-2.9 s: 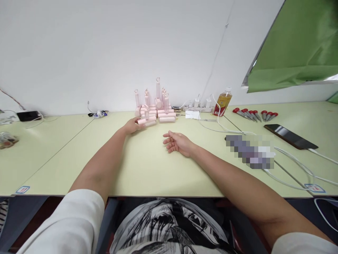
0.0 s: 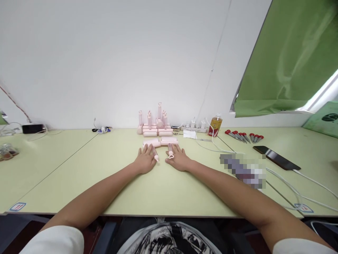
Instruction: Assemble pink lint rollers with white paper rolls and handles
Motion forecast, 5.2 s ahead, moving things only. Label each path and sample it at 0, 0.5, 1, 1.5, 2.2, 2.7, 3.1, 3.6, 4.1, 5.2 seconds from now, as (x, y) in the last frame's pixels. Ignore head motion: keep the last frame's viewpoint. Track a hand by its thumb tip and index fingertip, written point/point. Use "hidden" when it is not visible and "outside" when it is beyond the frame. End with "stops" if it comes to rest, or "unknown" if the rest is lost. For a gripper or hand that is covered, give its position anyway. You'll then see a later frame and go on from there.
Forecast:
pink lint roller frame: (152, 143) (154, 141) (159, 153) (159, 154) (155, 164) (157, 165) (157, 165) (159, 164) (162, 164) (162, 160)
pink lint roller with white roll: (169, 142) (168, 141) (171, 154) (173, 154) (177, 154) (172, 149) stops
translucent roller cover: hidden hidden hidden hidden (152, 163) (155, 163) (155, 164) (156, 162) (145, 157) (137, 155)
white paper roll: hidden hidden hidden hidden hidden hidden hidden hidden (160, 161) (160, 151)
translucent pink roller handle: (155, 153) (158, 154) (157, 171) (156, 169) (170, 164) (172, 167) (174, 169) hidden hidden (172, 173)
small pink hanging ring: hidden (161, 163) (157, 181) (157, 183) (184, 166) hidden hidden hidden hidden (182, 187)
left hand: (156, 161)/(156, 156) (157, 145)/(156, 144) (162, 152)/(162, 146) (157, 149)/(156, 147) (159, 155)/(154, 156) (159, 157)/(154, 158) (159, 157)/(155, 155) (159, 154)/(157, 152) (153, 150)/(150, 146) (165, 156)/(166, 150)
right hand: (165, 160)/(166, 153) (168, 144)/(170, 138) (174, 161)/(170, 145) (173, 156)/(174, 143) (184, 150)/(179, 142) (168, 157)/(167, 156) (170, 157)/(167, 153) (167, 167)/(162, 158) (170, 165)/(165, 158) (168, 156)/(169, 149)

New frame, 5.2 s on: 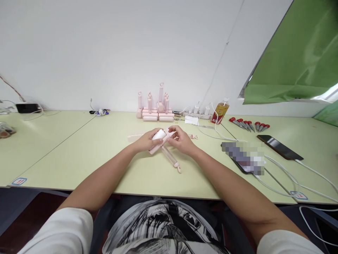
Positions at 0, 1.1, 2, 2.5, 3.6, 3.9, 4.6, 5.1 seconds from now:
pink lint roller frame: (160, 144) (162, 153) (168, 157) stops
white paper roll: (158, 135) (155, 137) (159, 131) (158, 132) (161, 132) (159, 130) (169, 133) (166, 129)
round pink end cap: hidden hidden hidden hidden hidden hidden (156, 131) (149, 141)
translucent pink roller handle: (170, 157) (172, 167) (183, 162) stops
small pink hanging ring: (180, 170) (182, 184) (199, 170) stops
left hand: (164, 140)/(165, 134) (159, 134)/(158, 132) (158, 134)/(155, 125) (156, 130)/(148, 126) (159, 131)/(147, 126) (156, 127)/(147, 125) (160, 130)/(155, 128) (167, 135)/(167, 138)
right hand: (167, 140)/(168, 133) (166, 144)/(170, 141) (168, 140)/(167, 137) (168, 138)/(166, 131) (170, 136)/(170, 129) (175, 133)/(174, 130) (172, 135)/(168, 132) (169, 135)/(164, 134)

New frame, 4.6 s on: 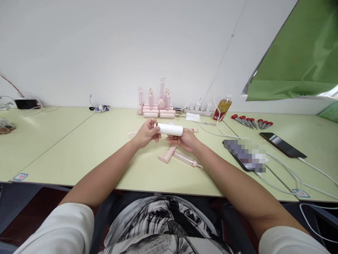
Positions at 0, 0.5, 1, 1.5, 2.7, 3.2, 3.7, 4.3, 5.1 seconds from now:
white paper roll: (170, 130) (167, 126) (171, 123) (174, 121) (173, 122) (172, 122) (173, 122) (173, 122) (122, 106)
round pink end cap: hidden hidden (136, 146) (140, 127) (139, 136) hidden hidden hidden (138, 133)
round pink end cap: (157, 128) (149, 137) (143, 146) hidden (145, 136) (145, 136) (146, 135) stops
left hand: (161, 126)/(156, 124) (168, 132)/(168, 135) (140, 149)/(138, 144) (143, 129)/(136, 130) (142, 134)/(142, 134) (147, 128)/(147, 120) (154, 145)/(151, 140) (145, 132)/(146, 121) (124, 106)/(119, 102)
right hand: (173, 132)/(168, 129) (170, 132)/(165, 130) (174, 128)/(170, 128) (176, 127)/(172, 127) (175, 128)/(171, 130) (175, 128)/(170, 130) (176, 128)/(171, 130) (176, 129)/(172, 130) (169, 135)/(167, 139)

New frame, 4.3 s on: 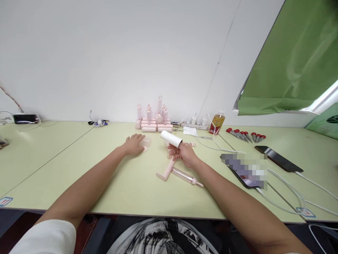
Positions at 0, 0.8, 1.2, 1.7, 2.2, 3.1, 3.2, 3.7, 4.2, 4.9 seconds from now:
pink lint roller frame: (168, 170) (167, 170) (167, 173) (163, 163) (162, 150) (158, 162) (157, 162) (140, 138) (144, 145) (145, 146)
white paper roll: (171, 139) (123, 126) (126, 135) stops
translucent pink roller handle: (183, 176) (183, 176) (185, 177) hidden hidden hidden hidden (136, 163) (135, 167) (131, 166)
left hand: (144, 147)/(145, 136) (123, 122)/(119, 118) (130, 133)/(126, 129) (129, 131)/(123, 124) (167, 148)/(166, 149) (164, 163)/(167, 158) (162, 159)/(163, 156) (137, 139)/(138, 138) (141, 141)/(144, 140) (142, 144)/(144, 143)
right hand: (174, 143)/(170, 145) (168, 150)/(166, 154) (170, 168)/(167, 164) (169, 166)/(162, 154) (165, 156)/(171, 150) (161, 168)/(161, 170) (161, 164)/(164, 170) (134, 172)/(143, 171) (130, 174)/(137, 172) (126, 173)/(132, 171)

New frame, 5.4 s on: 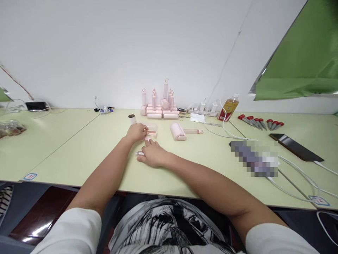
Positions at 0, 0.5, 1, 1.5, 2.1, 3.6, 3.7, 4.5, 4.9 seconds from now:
translucent pink roller handle: (140, 153) (145, 142) (166, 138) (170, 142) (169, 140) (159, 139) (159, 139) (162, 146) (123, 119)
left hand: (146, 132)/(147, 131) (152, 126)/(149, 133) (161, 137)/(155, 142) (172, 145)/(169, 144) (174, 144)/(172, 143) (136, 133)/(131, 131) (133, 134)/(129, 131) (164, 148)/(161, 147) (130, 120)/(125, 123)
right hand: (136, 159)/(142, 153) (143, 149)/(148, 147) (172, 139)/(174, 142) (171, 139)/(172, 138) (172, 138)/(174, 137) (165, 141)/(166, 141) (165, 140)/(166, 141) (165, 142)/(166, 146) (164, 144)/(162, 144)

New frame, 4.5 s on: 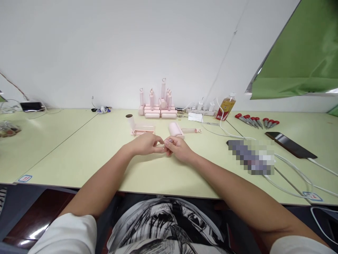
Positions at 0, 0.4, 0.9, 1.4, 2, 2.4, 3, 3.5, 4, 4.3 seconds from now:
pink lint roller with white roll: (176, 130) (176, 130) (176, 130) (176, 130) (176, 131) (166, 136) (187, 115) (193, 115) (213, 105) (212, 103)
translucent pink roller handle: (160, 145) (121, 119) (126, 127) (127, 127) stops
translucent roller cover: hidden hidden hidden hidden (174, 131) (164, 135) (169, 112) (184, 121) (197, 129) (195, 129)
left hand: (163, 148)/(159, 146) (128, 121)/(123, 123) (129, 138)/(125, 134) (132, 138)/(128, 134) (140, 129)/(134, 131) (166, 135)/(159, 129) (170, 121)/(166, 110) (174, 126)/(179, 114) (198, 135)/(201, 121) (197, 138)/(192, 123)
right hand: (163, 142)/(164, 145) (162, 144)/(160, 143) (161, 150)/(159, 149) (160, 151)/(159, 150) (188, 137)/(185, 129) (176, 143)/(177, 141) (190, 128)/(193, 126) (194, 125)/(197, 124) (204, 117)/(206, 116) (203, 116)/(207, 115)

